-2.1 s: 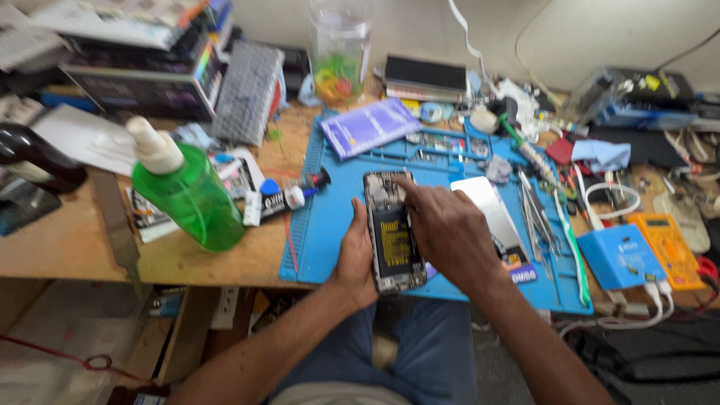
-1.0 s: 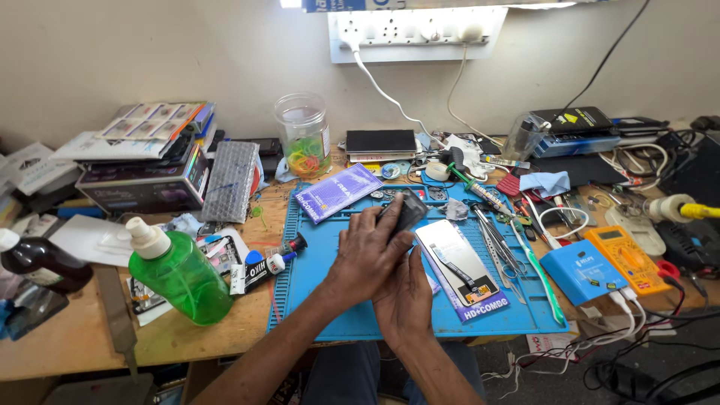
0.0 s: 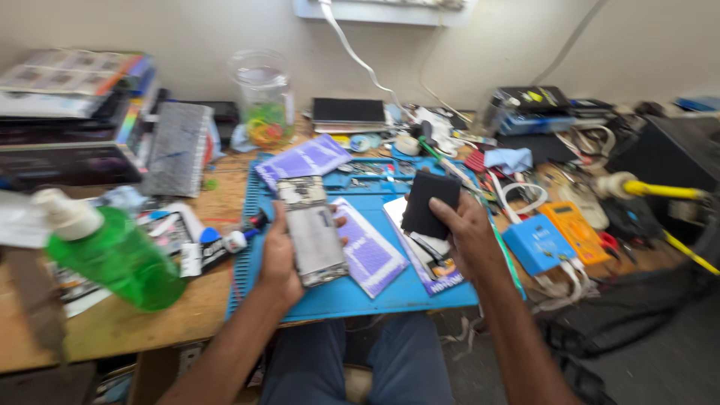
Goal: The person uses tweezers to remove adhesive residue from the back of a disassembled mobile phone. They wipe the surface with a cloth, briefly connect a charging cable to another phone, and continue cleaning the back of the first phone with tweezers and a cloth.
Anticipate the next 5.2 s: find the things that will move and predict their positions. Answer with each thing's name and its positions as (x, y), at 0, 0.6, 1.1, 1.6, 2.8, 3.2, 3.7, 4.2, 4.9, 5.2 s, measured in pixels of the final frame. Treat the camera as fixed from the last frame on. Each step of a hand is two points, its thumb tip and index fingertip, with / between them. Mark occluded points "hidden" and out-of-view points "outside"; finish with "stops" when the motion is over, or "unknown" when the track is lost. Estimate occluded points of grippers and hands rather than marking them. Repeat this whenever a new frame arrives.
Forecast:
disassembled phone frame: (312, 231) (312, 241) (329, 237) (380, 214) (338, 251) (357, 236) (334, 240) (345, 242) (363, 236) (354, 250)
black phone battery with yellow print: (431, 205) (427, 196) (423, 189) stops
purple HD+Combo packet: (367, 250) (367, 250) (367, 250) (367, 250) (367, 250) (367, 250) (367, 250) (347, 235) (335, 261) (335, 261)
left hand: (274, 201)/(330, 204) (275, 218)/(321, 213) (289, 224)/(316, 210) (325, 237)/(319, 204) (320, 276)/(307, 207) (319, 267)/(300, 203) (312, 265)/(300, 205) (312, 263)/(307, 215) (316, 221)/(318, 206) (307, 225)/(307, 209)
right hand: (432, 197)/(424, 183) (435, 217)/(435, 205) (380, 227)/(394, 197) (418, 223)/(387, 227) (339, 287)/(358, 233) (380, 241)/(382, 213) (327, 292)/(329, 259) (368, 274)/(368, 219) (397, 233)/(392, 223) (381, 251)/(377, 224)

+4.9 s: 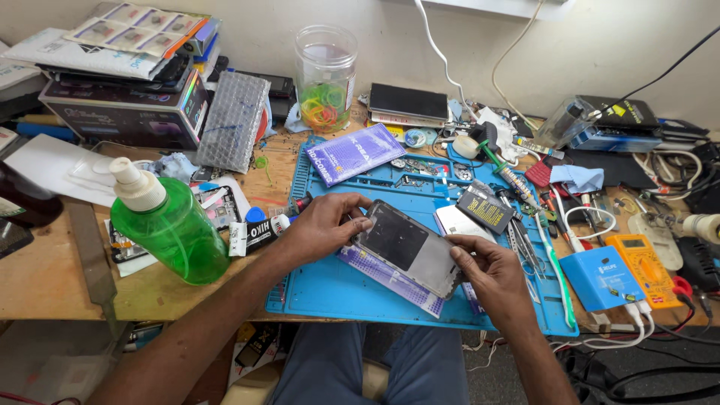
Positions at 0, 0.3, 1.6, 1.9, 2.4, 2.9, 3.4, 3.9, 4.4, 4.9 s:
disassembled phone frame: (412, 249) (401, 262) (380, 245) (379, 263) stops
purple HD+Combo packet: (391, 277) (391, 277) (377, 247) (373, 258) stops
left hand: (367, 225)/(369, 209) (357, 228)/(357, 210) (374, 313)/(385, 249) (359, 291)/(358, 251) (356, 294)/(354, 257) (395, 309)/(393, 266) (373, 351)/(372, 315) (368, 339)/(373, 307) (345, 333)/(349, 306) (340, 335)/(343, 310)
right hand: (450, 252)/(444, 239) (430, 269)/(430, 239) (454, 310)/(468, 285) (531, 315)/(528, 296) (480, 316)/(474, 294) (560, 250)/(560, 231) (505, 250)/(518, 256) (516, 251)/(524, 255) (524, 267)/(528, 265) (528, 276)/(525, 267)

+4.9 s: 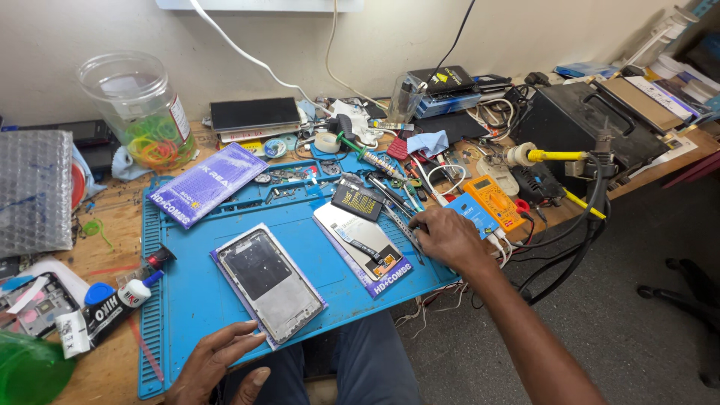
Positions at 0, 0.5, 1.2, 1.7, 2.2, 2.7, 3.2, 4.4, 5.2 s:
disassembled phone frame: (270, 285) (270, 285) (274, 269) (270, 269) (269, 269) (268, 269) (268, 270) (268, 274) (272, 277)
metal tweezers: (401, 205) (403, 201) (398, 263) (388, 310) (380, 315) (362, 312) (357, 302) (316, 245) (303, 240)
left hand: (262, 366)/(258, 340) (271, 357)/(266, 324) (296, 338)/(303, 280) (300, 335)/(302, 284) (302, 332)/(302, 284) (300, 331)/(301, 282) (299, 333)/(300, 285) (301, 339)/(300, 291) (304, 343)/(306, 297)
right hand: (419, 234)/(416, 227) (422, 215)/(426, 211) (372, 277)/(376, 263) (352, 298)/(352, 287) (342, 303)/(344, 290) (328, 302)/(328, 287) (319, 285)/(319, 272) (285, 244)/(282, 232) (271, 239)/(268, 227)

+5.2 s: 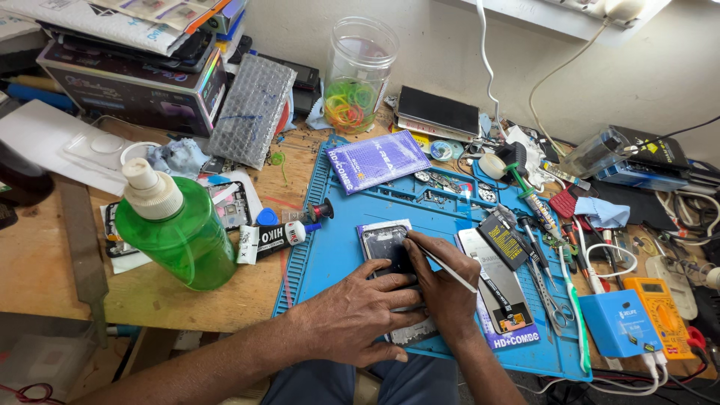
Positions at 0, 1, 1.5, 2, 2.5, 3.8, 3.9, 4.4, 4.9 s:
metal tweezers: (440, 263) (454, 284) (443, 275) (466, 341) (453, 307) stops
right hand: (411, 247)/(413, 234) (423, 258)/(426, 245) (416, 255)/(419, 242) (432, 302)/(437, 284) (429, 285)/(430, 266) stops

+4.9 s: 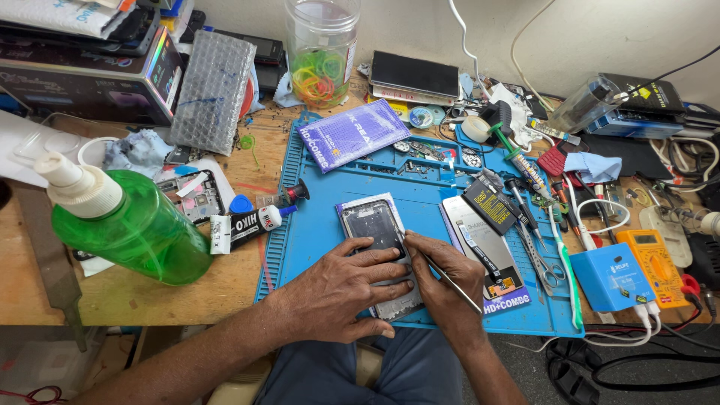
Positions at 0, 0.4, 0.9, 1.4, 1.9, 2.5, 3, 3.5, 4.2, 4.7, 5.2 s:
disassembled phone frame: (380, 260) (383, 261) (389, 265) (391, 266) (393, 267) (388, 266) (393, 262) (387, 261) stops
metal tweezers: (440, 271) (440, 268) (448, 259) (460, 262) (468, 280) (450, 291) (463, 268) (439, 261) (435, 259) (435, 257) (434, 252)
left hand: (392, 340)/(405, 288) (393, 341)/(406, 287) (397, 316)/(399, 273) (398, 227)/(394, 222) (396, 224)/(392, 218) (398, 207)/(389, 201) (360, 220)/(350, 218) (385, 270)/(388, 226) stops
right hand: (413, 252)/(410, 237) (412, 251)/(408, 236) (415, 245)/(413, 227) (427, 248)/(423, 230) (431, 260)/(428, 243) (419, 271)/(419, 253) (428, 248)/(427, 230) (411, 244)/(408, 228) (407, 243)/(403, 228) (406, 242)/(402, 225) (405, 239)/(402, 222)

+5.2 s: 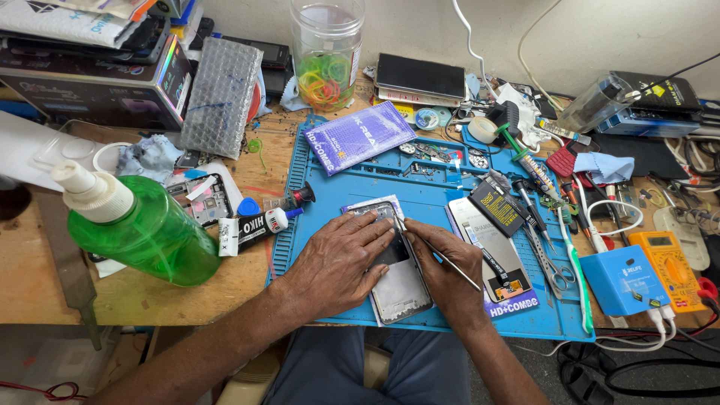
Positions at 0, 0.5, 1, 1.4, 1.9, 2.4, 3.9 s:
metal tweezers: (439, 254) (456, 256) (495, 295) (442, 307) (406, 277) (450, 347) (459, 324)
left hand: (385, 270)/(390, 230) (385, 266)/(390, 233) (380, 265)/(375, 255) (351, 284)/(340, 226) (371, 284)/(345, 211) (364, 268)/(347, 210) (372, 270)/(360, 212)
right hand: (410, 241)/(406, 224) (418, 238)/(419, 218) (471, 285)/(458, 270) (409, 288)/(406, 267) (372, 266)/(370, 243) (410, 331)/(402, 311) (426, 310)/(425, 290)

